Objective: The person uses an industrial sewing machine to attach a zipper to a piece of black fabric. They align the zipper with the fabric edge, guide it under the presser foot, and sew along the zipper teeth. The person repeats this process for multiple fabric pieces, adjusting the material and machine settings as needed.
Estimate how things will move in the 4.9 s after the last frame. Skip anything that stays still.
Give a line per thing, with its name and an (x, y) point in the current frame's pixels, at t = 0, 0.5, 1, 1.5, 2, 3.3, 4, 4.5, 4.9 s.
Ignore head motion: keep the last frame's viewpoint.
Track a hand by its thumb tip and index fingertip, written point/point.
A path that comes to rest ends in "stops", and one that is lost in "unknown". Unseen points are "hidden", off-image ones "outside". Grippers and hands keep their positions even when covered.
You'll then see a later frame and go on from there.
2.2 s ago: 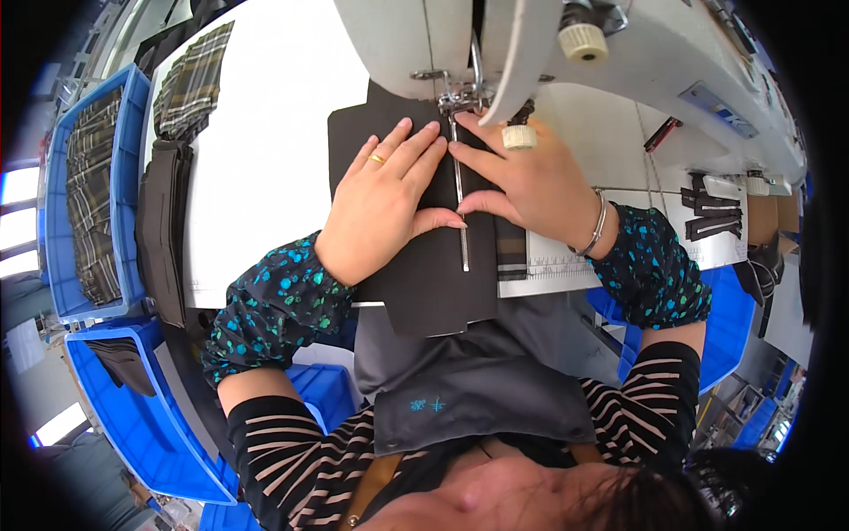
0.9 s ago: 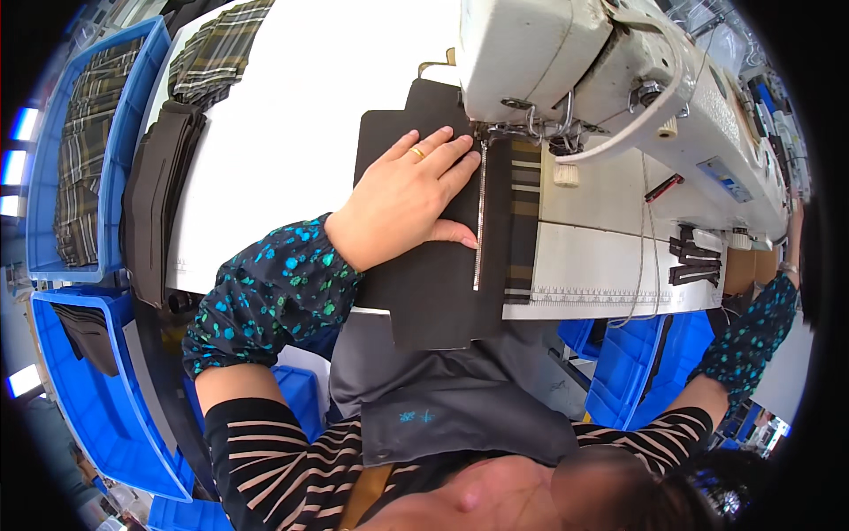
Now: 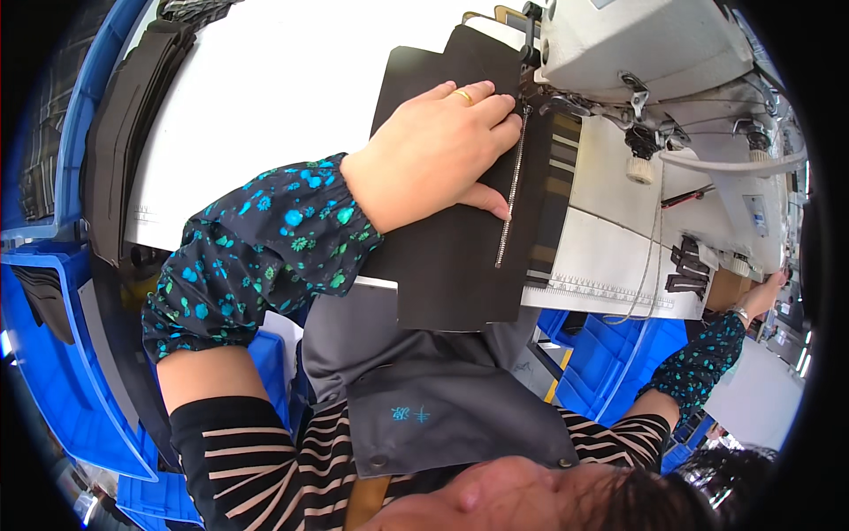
black fabric panel with zipper and plaid lining: (475, 212) (478, 216) (491, 176) (481, 174) (477, 168) (480, 177) (483, 162) (483, 161) (483, 190)
left hand: (497, 206)/(515, 118) (499, 205)/(519, 118) (494, 203)/(512, 116) (495, 205)/(510, 115) (488, 210)/(504, 112) (478, 208)/(505, 130) (482, 193)/(507, 116) (487, 192)/(512, 114) (471, 239)/(498, 160)
right hand: (778, 271)/(777, 266) (775, 280)/(770, 271) (771, 269)/(768, 260) (758, 297)/(754, 279) (506, 184)/(519, 130) (501, 216)/(517, 153) (509, 206)/(525, 142) (510, 202)/(536, 140) (500, 249)/(514, 167)

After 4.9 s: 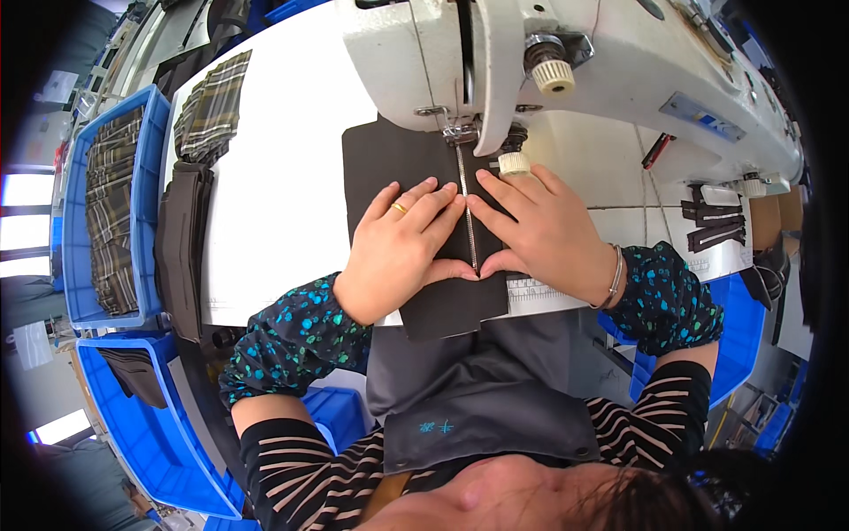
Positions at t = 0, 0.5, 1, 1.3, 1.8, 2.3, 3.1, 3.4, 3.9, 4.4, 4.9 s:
black fabric panel with zipper and plaid lining: (458, 228) (448, 193) (448, 188) (448, 186) (448, 180) (422, 153) (408, 143) (405, 139) (400, 140) (407, 139) (410, 143)
left hand: (463, 272)/(459, 199) (458, 225)/(452, 155) (458, 220)/(452, 157) (458, 220)/(451, 156) (461, 215)/(451, 153) (461, 249)/(459, 191) (453, 222)/(455, 167) (449, 196)/(450, 154) (447, 182)/(447, 168) (448, 188)/(455, 167) (440, 216)/(458, 186)
right hand: (492, 273)/(474, 199) (486, 230)/(485, 179) (484, 228)/(489, 184) (484, 227)/(484, 179) (486, 225)/(481, 180) (486, 244)/(476, 196) (486, 212)/(487, 176) (502, 241)/(526, 239) (500, 198)/(506, 195) (490, 206)/(486, 196) (484, 218)/(499, 218)

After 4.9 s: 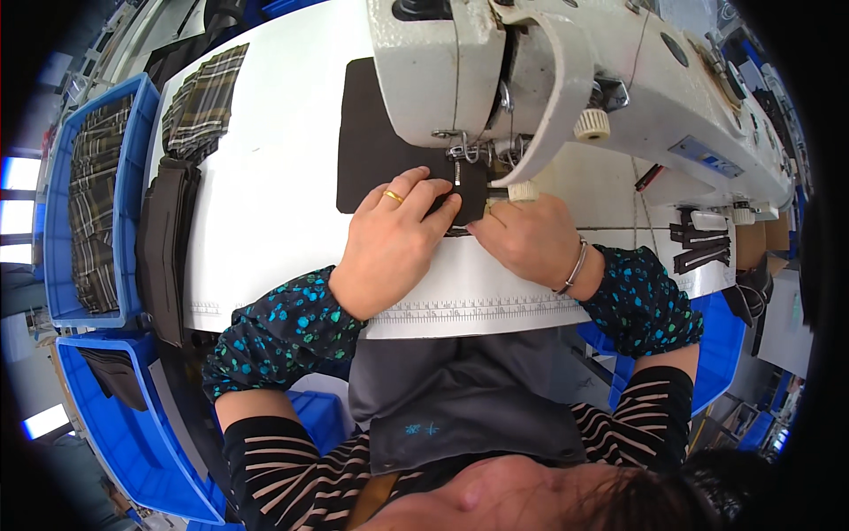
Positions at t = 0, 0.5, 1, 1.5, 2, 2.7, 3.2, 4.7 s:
left hand: (432, 228)/(451, 199) (430, 232)/(449, 200) (431, 229)/(451, 198) (453, 242)/(452, 196) (440, 221)/(456, 190) (439, 200)/(450, 179) (447, 206)/(452, 179) (449, 200)/(451, 168)
right hand: (474, 232)/(489, 232) (472, 231)/(493, 235) (487, 233)/(497, 233) (480, 225)/(473, 198) (484, 230)/(469, 196) (478, 212)/(469, 180) (511, 171)/(498, 164) (789, 188)/(783, 181)

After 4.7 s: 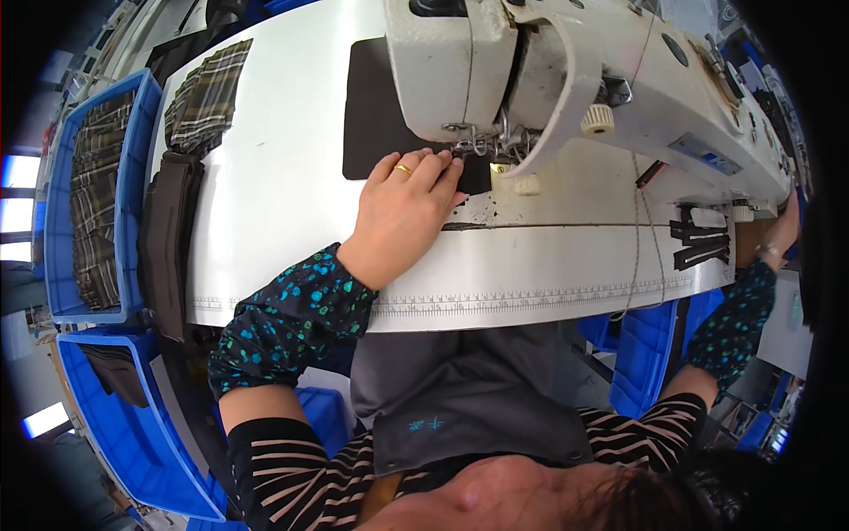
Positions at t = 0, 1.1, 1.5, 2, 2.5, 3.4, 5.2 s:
black fabric panel with zipper and plaid lining: (402, 137) (393, 140) (406, 156) (537, 171) (533, 172) (584, 174) (479, 162)
left hand: (456, 195)/(459, 163) (454, 192)/(456, 162) (516, 208)/(497, 152) (479, 239)/(472, 192) (486, 218)/(491, 187) (492, 188)/(525, 152) (406, 158)/(432, 126)
right hand: (791, 192)/(786, 184) (785, 208)/(781, 199) (778, 210)/(775, 199) unknown

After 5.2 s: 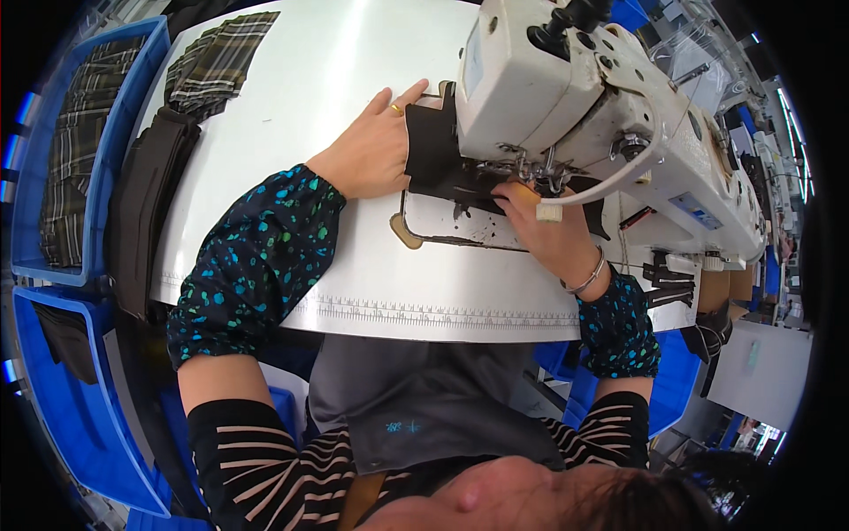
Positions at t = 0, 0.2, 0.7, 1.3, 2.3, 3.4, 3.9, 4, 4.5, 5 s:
black fabric panel with zipper and plaid lining: (475, 182) (474, 182) (475, 191) (474, 189) (498, 189) (507, 185) (507, 184) (508, 185) (505, 185) (504, 193)
left hand: (403, 165)/(434, 139) (400, 165)/(433, 140) (408, 167)/(441, 140) (435, 214)/(452, 187) (426, 209)/(461, 180) (449, 205)/(466, 182) (452, 205)/(466, 183) (452, 205)/(466, 184) (449, 205)/(465, 185) (426, 210)/(462, 179)
right hand: (504, 208)/(499, 190) (500, 211)/(500, 192) (484, 236)/(487, 196) (483, 234)/(491, 192) (760, 229)/(757, 220) (755, 263)/(759, 251) (757, 263)/(761, 255) (753, 258)/(753, 251) (773, 248)/(765, 237) (765, 257)/(756, 245)

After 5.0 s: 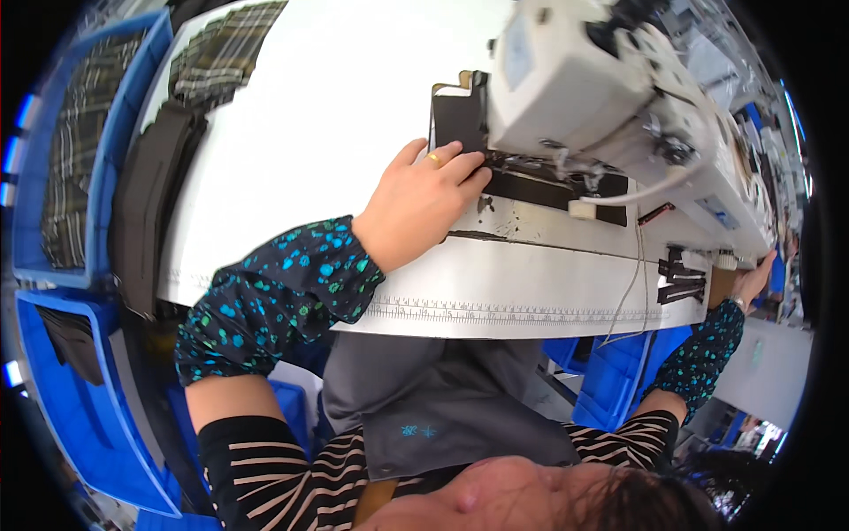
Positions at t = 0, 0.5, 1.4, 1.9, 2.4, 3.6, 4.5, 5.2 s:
black fabric panel with zipper and plaid lining: (524, 183) (564, 173) (562, 175) (564, 175) (562, 173) (497, 270) (500, 262) (492, 242)
left hand: (446, 200)/(482, 169) (445, 186)/(461, 169) (455, 184)/(471, 168) (453, 190)/(467, 171) (466, 193)/(472, 174) (455, 228)/(462, 178) (457, 232)/(464, 178) (451, 222)/(459, 170)
right hand: (773, 251)/(764, 240) (498, 215)/(504, 184) (490, 205)/(496, 176) (490, 204)/(503, 185) (487, 209)/(502, 185) (473, 250)/(484, 194) (480, 247)/(485, 187) (473, 280)/(487, 204)

